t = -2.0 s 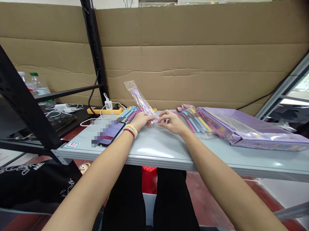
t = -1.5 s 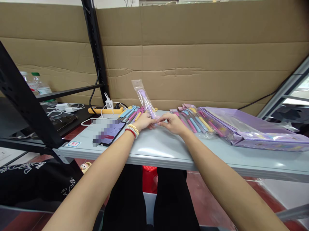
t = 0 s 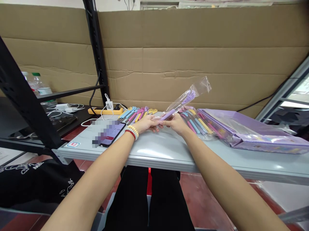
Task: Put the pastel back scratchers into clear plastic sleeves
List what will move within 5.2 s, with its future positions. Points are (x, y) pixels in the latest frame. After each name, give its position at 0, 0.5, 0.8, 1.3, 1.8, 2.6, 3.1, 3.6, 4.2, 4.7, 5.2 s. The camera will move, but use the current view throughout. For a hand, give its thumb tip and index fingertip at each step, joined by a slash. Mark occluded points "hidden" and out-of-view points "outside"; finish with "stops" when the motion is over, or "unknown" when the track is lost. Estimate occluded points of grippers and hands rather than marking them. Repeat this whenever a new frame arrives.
purple back scratcher in clear sleeve: (181, 103) (180, 102) (179, 103) (172, 105) (168, 106) (139, 93) (142, 94) (144, 94) (145, 94) (147, 95) (146, 97)
left hand: (164, 122)/(163, 122) (164, 120)/(159, 121) (165, 123)/(160, 122) (163, 128)/(162, 124) (164, 130)/(163, 124) (149, 113)/(146, 111) (149, 115)/(147, 112) (150, 116)/(148, 113) stops
right hand: (158, 122)/(160, 120) (159, 119)/(161, 121) (159, 118)/(161, 122) (157, 122)/(160, 125) (156, 125)/(161, 127) (162, 122)/(162, 120) (153, 119)/(158, 118) (155, 120)/(157, 118) (154, 120)/(158, 117) (154, 121)/(157, 117) (159, 118)/(161, 113)

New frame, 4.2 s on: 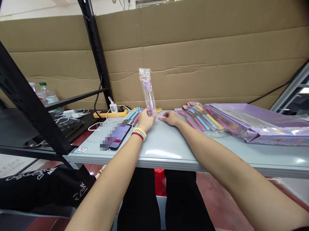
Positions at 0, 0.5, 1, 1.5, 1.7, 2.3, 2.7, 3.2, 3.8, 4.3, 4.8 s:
purple back scratcher in clear sleeve: (148, 94) (150, 94) (150, 97) (160, 105) (164, 108) (168, 110) (169, 112) (168, 113) (169, 113) (172, 112) (168, 112)
small pink label card: (162, 117) (161, 116) (164, 112) (175, 100) (180, 100) (183, 106) (186, 102) (185, 103) (188, 105) (190, 103) (182, 104)
left hand: (155, 116)/(154, 112) (157, 116)/(155, 113) (156, 117)/(154, 113) (156, 121)/(155, 120) (155, 121)/(155, 122) stops
right hand: (159, 119)/(163, 116) (160, 120)/(162, 116) (165, 117)/(166, 111) (176, 102)/(180, 99) (180, 103)/(185, 102) (181, 106)/(183, 107) (185, 105)/(188, 105) (186, 106)/(191, 103) (187, 107)/(186, 106) (187, 104)/(190, 103) (183, 105)/(183, 104)

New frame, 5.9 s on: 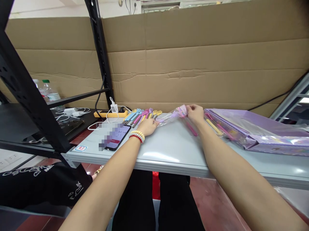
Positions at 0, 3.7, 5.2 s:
right hand: (186, 107)/(185, 109) (174, 122)/(173, 121) (177, 122)/(177, 124)

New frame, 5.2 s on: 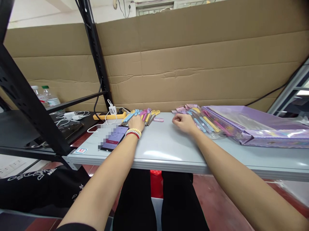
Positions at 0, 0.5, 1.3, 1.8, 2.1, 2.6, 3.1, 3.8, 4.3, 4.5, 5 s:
yellow-claw back scratcher with metal shaft: hidden hidden (164, 111) (176, 114) (181, 116) (180, 116) (183, 115) (186, 112) (183, 114) stops
yellow handle grip: (144, 118) (144, 118) (144, 118) (144, 118) (144, 118) (144, 118) (150, 114) (153, 114) (146, 111) (147, 114) (148, 120)
left hand: (143, 120)/(140, 120) (151, 123)/(149, 121) (153, 119)/(151, 118) (155, 118)/(156, 120) (161, 121)/(160, 123) (141, 120)/(139, 121) (144, 117)/(146, 118) (148, 117)/(150, 116) (147, 117)/(147, 115) (149, 117)/(149, 116) (153, 120)/(155, 120)
right hand: (174, 121)/(174, 123) (174, 122)/(173, 123) (170, 121)/(171, 123) (173, 115)/(175, 116) (170, 119)/(168, 118) (171, 118)/(169, 117) (175, 110)/(170, 114) (183, 104)/(173, 112) (181, 105)/(171, 114) stops

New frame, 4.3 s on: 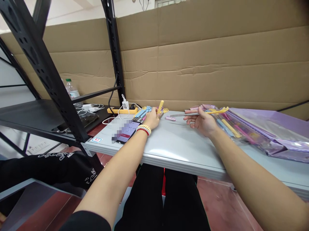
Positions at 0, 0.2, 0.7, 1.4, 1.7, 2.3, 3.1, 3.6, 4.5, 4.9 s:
yellow handle grip: (160, 108) (160, 111) (161, 117) (160, 111) (162, 111) (165, 115) (168, 116) (168, 115) (173, 114) (169, 114)
left hand: (159, 114)/(159, 112) (161, 115)/(161, 114) (166, 118)/(167, 118) (160, 112)/(165, 113) (163, 114)/(167, 111) (167, 117)/(169, 111) (170, 118)/(172, 114) (169, 118)/(171, 113) (170, 114)/(173, 112) (166, 109)/(159, 118)
right hand: (198, 104)/(186, 113) (200, 103)/(186, 113) (198, 104)/(185, 115) (196, 105)/(186, 115) (192, 109)/(189, 115) (194, 108)/(194, 110) (202, 103)/(197, 110) (204, 104)/(199, 109) (205, 104)/(200, 109) (203, 104)/(194, 111)

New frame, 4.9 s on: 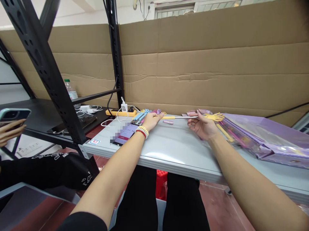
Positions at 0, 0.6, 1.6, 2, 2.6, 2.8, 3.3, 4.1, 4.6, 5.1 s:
yellow-claw back scratcher with metal shaft: (195, 117) (185, 121) (177, 126) (177, 125) (176, 127) (177, 127) (175, 127) (178, 127) (181, 123) (192, 112)
yellow handle grip: (167, 118) (159, 119) (153, 117) (152, 116) (151, 119) (152, 120) (159, 121) (164, 124) (159, 121) (180, 126)
left hand: (164, 113)/(157, 121) (152, 113)/(153, 120) (144, 108)/(147, 114) (143, 109)/(144, 110) (141, 108)/(144, 114) (147, 111)/(147, 119) (152, 112)/(152, 117) (170, 125)/(165, 125) (158, 121)/(155, 121) (182, 130)/(177, 134)

